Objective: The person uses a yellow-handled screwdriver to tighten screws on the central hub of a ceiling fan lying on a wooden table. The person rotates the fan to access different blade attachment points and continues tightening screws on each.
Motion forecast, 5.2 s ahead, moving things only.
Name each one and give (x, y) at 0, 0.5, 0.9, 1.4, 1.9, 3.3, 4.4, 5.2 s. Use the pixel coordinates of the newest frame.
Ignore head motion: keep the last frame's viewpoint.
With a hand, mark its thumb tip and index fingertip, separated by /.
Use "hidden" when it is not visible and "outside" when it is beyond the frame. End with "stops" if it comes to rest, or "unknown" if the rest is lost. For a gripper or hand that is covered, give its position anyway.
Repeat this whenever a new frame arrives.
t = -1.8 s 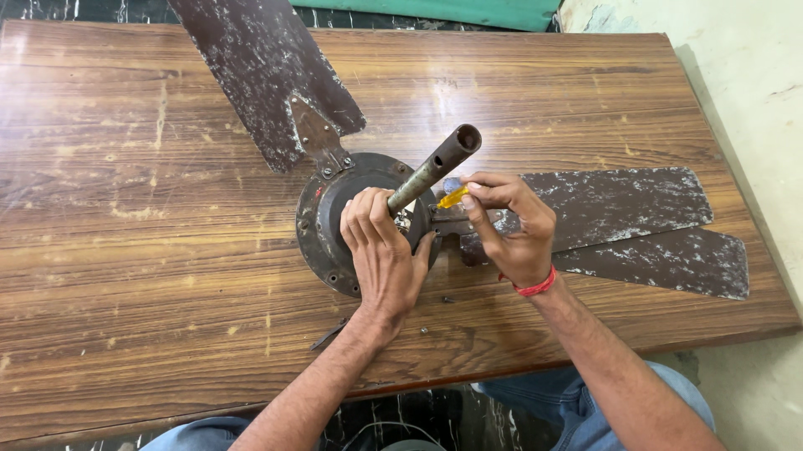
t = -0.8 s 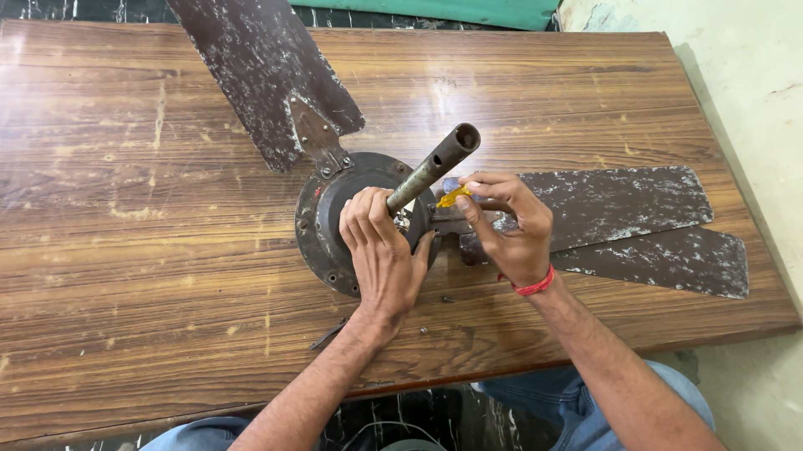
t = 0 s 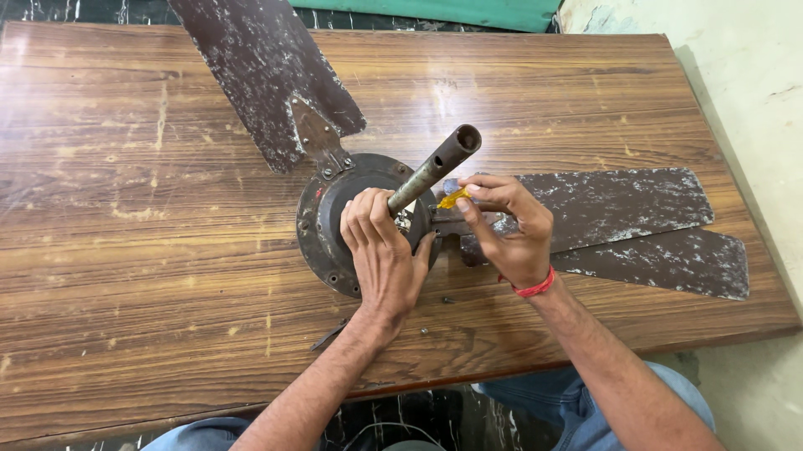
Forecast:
right hand: (461, 205)/(470, 195) (470, 202)/(471, 195) (469, 199)/(470, 192) (466, 200)/(469, 193) (464, 202)/(469, 189) (459, 201)/(468, 185) (450, 199)/(464, 176) (454, 201)/(463, 179)

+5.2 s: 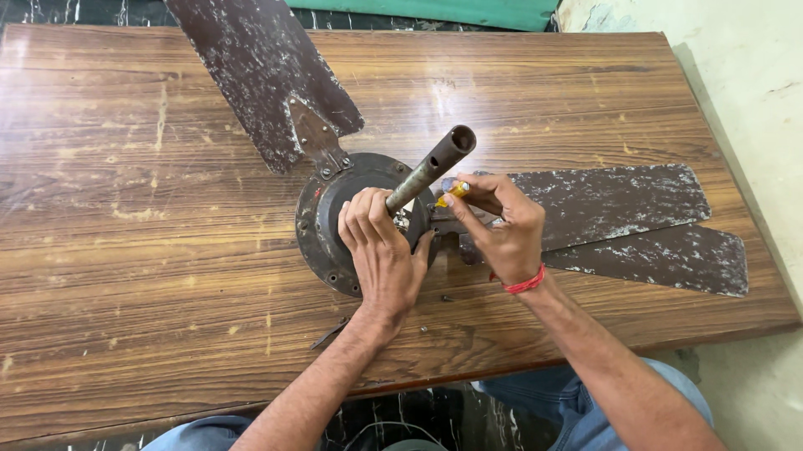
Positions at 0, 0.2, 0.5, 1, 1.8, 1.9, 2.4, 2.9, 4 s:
yellow-handled screwdriver: (452, 194) (456, 191) (500, 193) (477, 219) (476, 219) (475, 217) (470, 258) (460, 285) (476, 229)
small metal screw: (445, 297) (445, 297) (445, 297) (445, 297) (445, 297) (445, 297) (445, 297) hidden (438, 227)
right hand: (453, 201)/(462, 179) (461, 193)/(470, 169) (500, 197)/(485, 187) (454, 233)/(447, 198) (447, 234)/(446, 201) (447, 234)/(445, 201) (446, 279)/(447, 269) (452, 302)/(441, 295) (449, 233)/(445, 220)

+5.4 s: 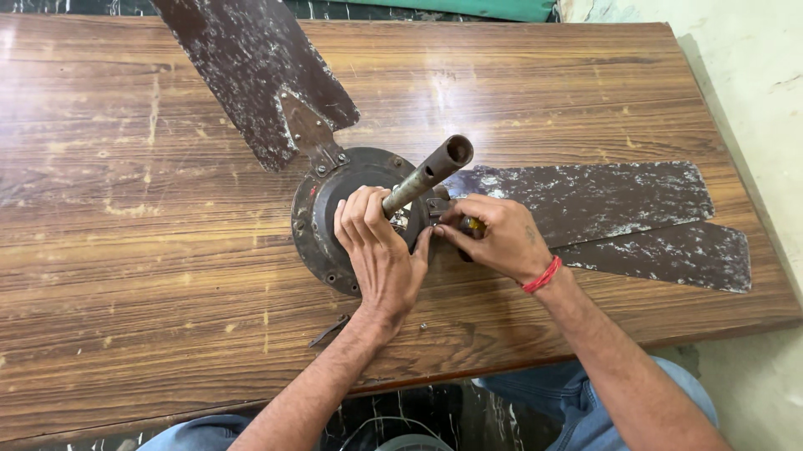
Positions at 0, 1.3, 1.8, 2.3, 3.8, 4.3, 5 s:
yellow-handled screwdriver: (473, 224) (464, 211) (462, 211) (461, 212) (454, 216) stops
right hand: (440, 232)/(448, 220) (476, 201)/(476, 194) (471, 203)/(468, 198) (455, 214)/(454, 189) (461, 221)/(470, 214) stops

